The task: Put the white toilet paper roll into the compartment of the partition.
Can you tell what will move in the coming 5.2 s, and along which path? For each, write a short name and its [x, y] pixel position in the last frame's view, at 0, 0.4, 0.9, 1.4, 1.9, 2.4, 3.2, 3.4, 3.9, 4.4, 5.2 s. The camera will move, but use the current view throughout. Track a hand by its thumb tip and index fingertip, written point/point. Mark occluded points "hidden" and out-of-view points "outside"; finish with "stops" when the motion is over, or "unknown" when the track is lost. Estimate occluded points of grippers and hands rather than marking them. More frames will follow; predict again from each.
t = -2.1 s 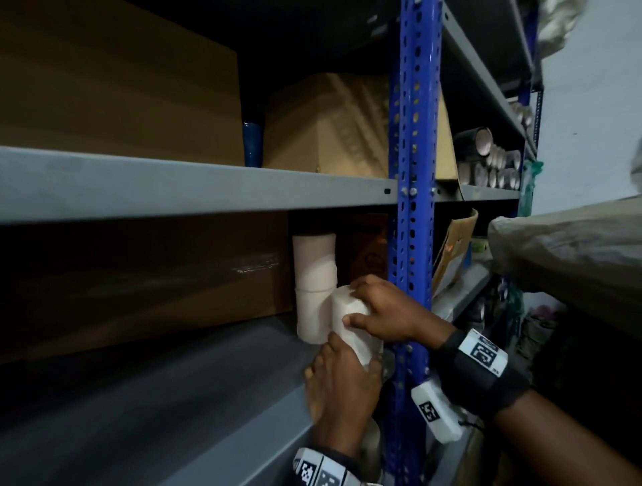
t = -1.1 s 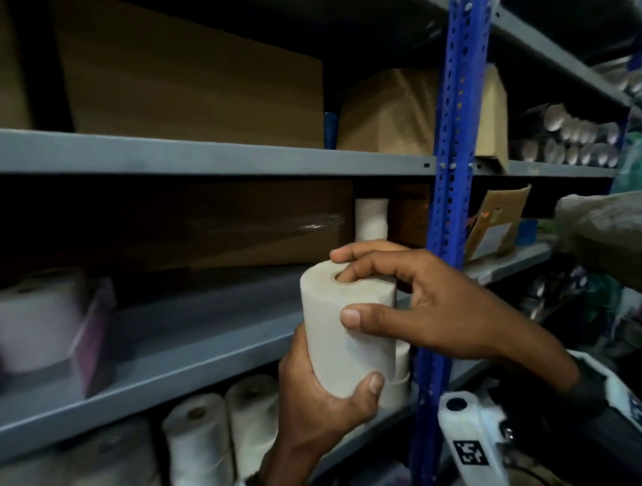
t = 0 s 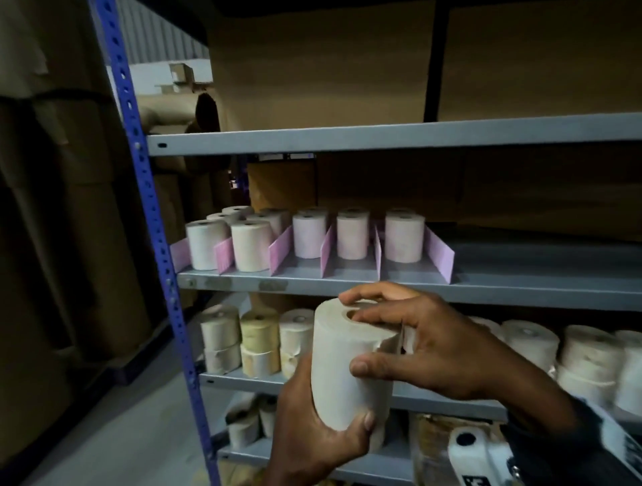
white toilet paper roll: [353, 365] [278, 303] [288, 265] [295, 250] [298, 247] stops
left hand: [368, 401]/[332, 328] [281, 365]/[257, 317] [308, 342]/[293, 295] [316, 311]/[302, 278] [312, 326]/[299, 281] [294, 342]/[286, 298] [495, 462]/[500, 424] [584, 424]/[588, 399] outside outside outside
right hand: [352, 367]/[340, 314] [258, 301]/[273, 271] [270, 256]/[284, 237] [287, 241]/[291, 228] [291, 240]/[296, 221] [292, 248]/[296, 231] [554, 424]/[561, 404] outside outside outside outside

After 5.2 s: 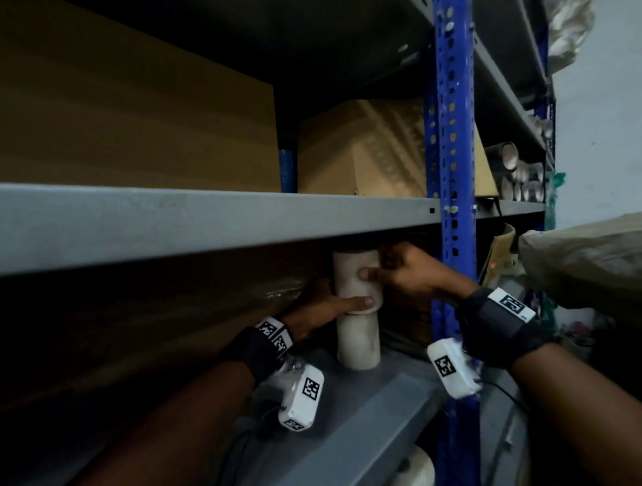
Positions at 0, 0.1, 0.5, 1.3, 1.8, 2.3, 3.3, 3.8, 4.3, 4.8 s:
white toilet paper roll: [357, 282] [362, 288] [395, 334] hidden hidden hidden hidden hidden hidden hidden
left hand: [373, 302]/[366, 279] [376, 312]/[370, 286] [415, 384]/[397, 336] unknown
right hand: [361, 273]/[362, 267] [367, 281]/[365, 271] [412, 336]/[388, 284] unknown

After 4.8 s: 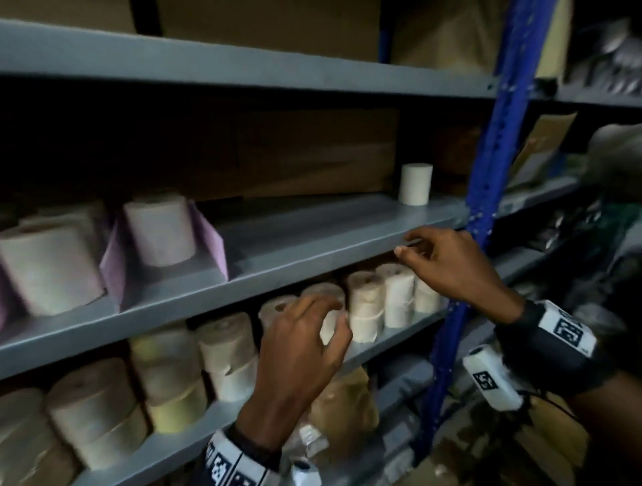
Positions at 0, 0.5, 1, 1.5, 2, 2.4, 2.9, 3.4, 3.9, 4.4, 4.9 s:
white toilet paper roll: [415, 184] [415, 184] [415, 184] [415, 185] [419, 177] [440, 175] [408, 225] [260, 366] [162, 318] [162, 276] [158, 256]
left hand: [347, 317]/[346, 310] [434, 192]/[419, 199] [410, 188]/[399, 193] [414, 194]/[412, 190] [422, 188]/[424, 176] [437, 192]/[439, 171] [412, 249]/[392, 204] [277, 396]/[228, 327] [242, 465]/[200, 378] [230, 432]/[186, 358] [221, 355]/[178, 295]
right hand: [400, 248]/[404, 239] [445, 189]/[449, 181] [431, 184]/[435, 168] [414, 179]/[412, 165] [419, 169]/[417, 158] [448, 161]/[436, 152] [421, 210]/[392, 193] [262, 372]/[228, 313] [136, 313]/[137, 266] [131, 263]/[139, 234] [144, 237]/[146, 214]

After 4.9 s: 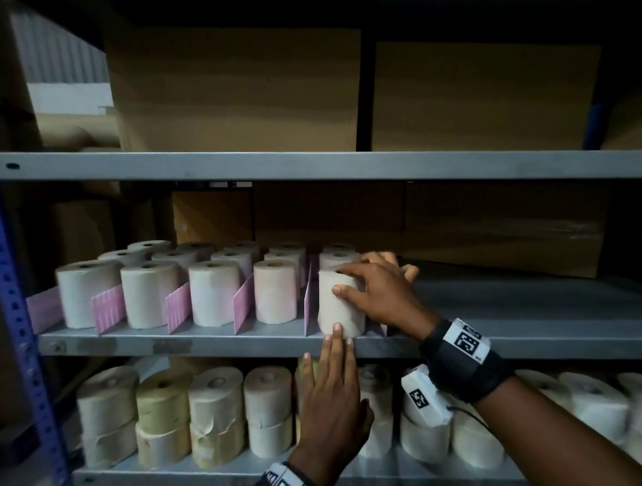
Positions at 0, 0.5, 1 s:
left hand: [369, 403]/[346, 336] [374, 426]/[346, 362] [352, 349]/[327, 295]
right hand: [335, 285]/[338, 267] [344, 276]/[345, 265] [359, 266]/[371, 223]

